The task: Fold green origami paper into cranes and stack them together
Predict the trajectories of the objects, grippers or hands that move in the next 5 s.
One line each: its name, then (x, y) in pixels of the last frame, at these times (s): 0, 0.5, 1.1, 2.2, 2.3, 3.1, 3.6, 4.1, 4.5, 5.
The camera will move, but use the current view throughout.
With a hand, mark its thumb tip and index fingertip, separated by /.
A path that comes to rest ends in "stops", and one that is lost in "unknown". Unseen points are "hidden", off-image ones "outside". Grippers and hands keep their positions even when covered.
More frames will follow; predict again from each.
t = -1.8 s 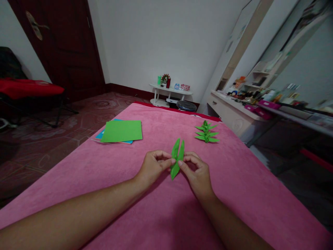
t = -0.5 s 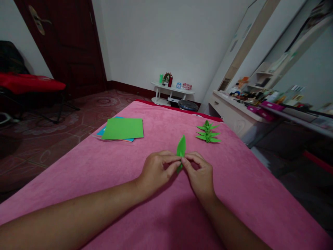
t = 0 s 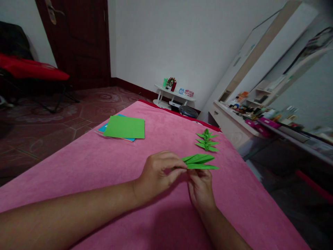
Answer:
folded green origami paper: (196, 162) (196, 162) (187, 161) (177, 173) (177, 174) (180, 182) (180, 185) (178, 186) (178, 178) (175, 161)
left hand: (185, 171)/(189, 171) (184, 167)/(186, 162) (182, 164)/(181, 162) (183, 169)/(179, 172) (184, 170)/(179, 173) (186, 178)/(176, 184) (186, 183)/(179, 188) (189, 183)/(181, 186) (186, 175)/(179, 177) (180, 163)/(176, 159)
right hand: (187, 168)/(188, 166) (188, 167)/(188, 165) (186, 168)/(184, 164) (179, 173)/(180, 176) (180, 171)/(180, 171) (186, 168)/(185, 169) (184, 167)/(186, 174) (193, 158)/(188, 172) (183, 166)/(184, 175) (181, 165)/(179, 175)

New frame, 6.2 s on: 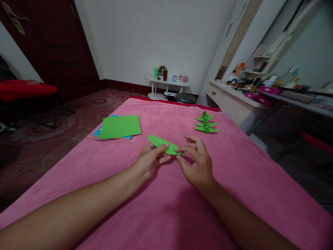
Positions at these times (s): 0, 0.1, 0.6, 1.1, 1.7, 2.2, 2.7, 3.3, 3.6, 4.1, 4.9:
folded green origami paper: (165, 146) (165, 145) (164, 146) (160, 140) (173, 153) (179, 155) (194, 147) (197, 146) (196, 146) (194, 148) (192, 151)
left hand: (169, 146)/(167, 145) (169, 147)/(166, 146) (169, 146)/(166, 144) (165, 139)/(160, 137) (180, 153)/(174, 150) (180, 155)/(177, 156) (184, 160)/(178, 153) (180, 155)/(179, 157) (180, 155)/(177, 158) (180, 156)/(179, 151) (184, 163)/(178, 174)
right hand: (181, 156)/(179, 152) (182, 156)/(179, 153) (181, 155)/(180, 155) (184, 150)/(185, 153) (173, 161)/(173, 158) (179, 153)/(183, 156) (191, 145)/(192, 148) (193, 145)/(193, 146) (192, 144)/(194, 147) (191, 145)/(193, 148) (188, 146)/(191, 153)

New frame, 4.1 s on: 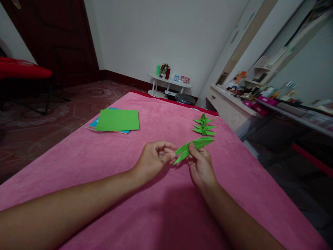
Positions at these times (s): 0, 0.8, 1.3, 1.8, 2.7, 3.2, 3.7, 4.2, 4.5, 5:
folded green origami paper: (191, 148) (189, 151) (195, 149) (177, 158) (176, 159) (176, 158) (175, 157) stops
left hand: (178, 155)/(176, 150) (180, 162)/(174, 172) (178, 171)/(174, 179) (180, 159)/(179, 159) (179, 160)/(174, 160) (179, 161)/(174, 159) (177, 158)/(173, 155) (176, 157)/(172, 155) (171, 157)/(172, 156) (177, 154)/(173, 155)
right hand: (190, 145)/(191, 149) (186, 146)/(188, 153) (192, 143)/(193, 150) (177, 152)/(178, 153) (185, 150)/(188, 145) (184, 148)/(188, 142) (176, 155)/(176, 150) (177, 154)/(174, 152) (180, 156)/(171, 155) (181, 157)/(172, 158)

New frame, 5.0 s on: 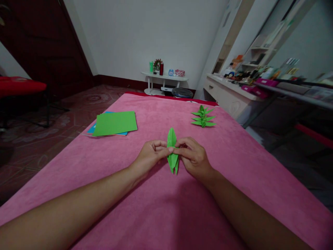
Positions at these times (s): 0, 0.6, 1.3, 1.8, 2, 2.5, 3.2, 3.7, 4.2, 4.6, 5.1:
left hand: (175, 150)/(173, 151) (176, 151)/(174, 149) (177, 153)/(175, 150) (175, 152)/(176, 156) (173, 153)/(172, 159) (173, 149)/(171, 157) (169, 154)/(175, 150) (172, 152)/(175, 146) (175, 154)/(176, 141) (174, 154)/(173, 136) (176, 157)/(173, 137)
right hand: (181, 152)/(171, 154) (177, 148)/(178, 152) (177, 145)/(178, 157) (175, 148)/(179, 159) (174, 151)/(177, 159) (175, 156)/(174, 147) (172, 156)/(166, 153) (174, 156)/(166, 152) (179, 152)/(176, 147) (176, 149)/(176, 150) (176, 149)/(179, 152)

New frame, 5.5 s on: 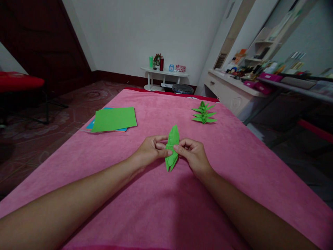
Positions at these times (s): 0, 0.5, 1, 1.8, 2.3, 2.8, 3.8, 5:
folded green origami paper: (172, 148) (171, 149) (178, 142) (177, 155) (175, 143) (172, 148) (171, 157) (174, 149)
left hand: (177, 154)/(175, 140) (174, 146)/(169, 152) (180, 153)/(175, 158) (173, 171)/(171, 177) (175, 143)/(175, 143) (174, 144)/(172, 146) (169, 148)/(169, 146) (174, 146)/(171, 139)
right hand: (174, 146)/(178, 152) (173, 146)/(178, 154) (181, 140)/(183, 148) (178, 157)/(172, 156) (177, 145)/(179, 152) (175, 145)/(177, 144) (176, 149)/(173, 147) (176, 146)/(177, 146)

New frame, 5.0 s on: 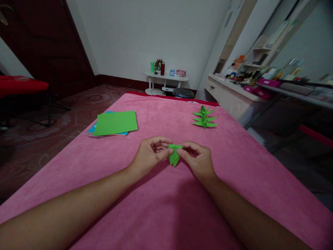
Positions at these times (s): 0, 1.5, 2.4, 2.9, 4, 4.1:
left hand: (175, 151)/(172, 144) (177, 149)/(176, 156) (178, 150)/(178, 156) (174, 147)/(174, 151) (175, 152)/(175, 152) (174, 152)/(176, 151)
right hand: (177, 151)/(178, 151) (183, 145)/(183, 146) (178, 149)/(177, 149) (180, 150)/(180, 138) (180, 149)/(176, 148) (181, 150)/(176, 149)

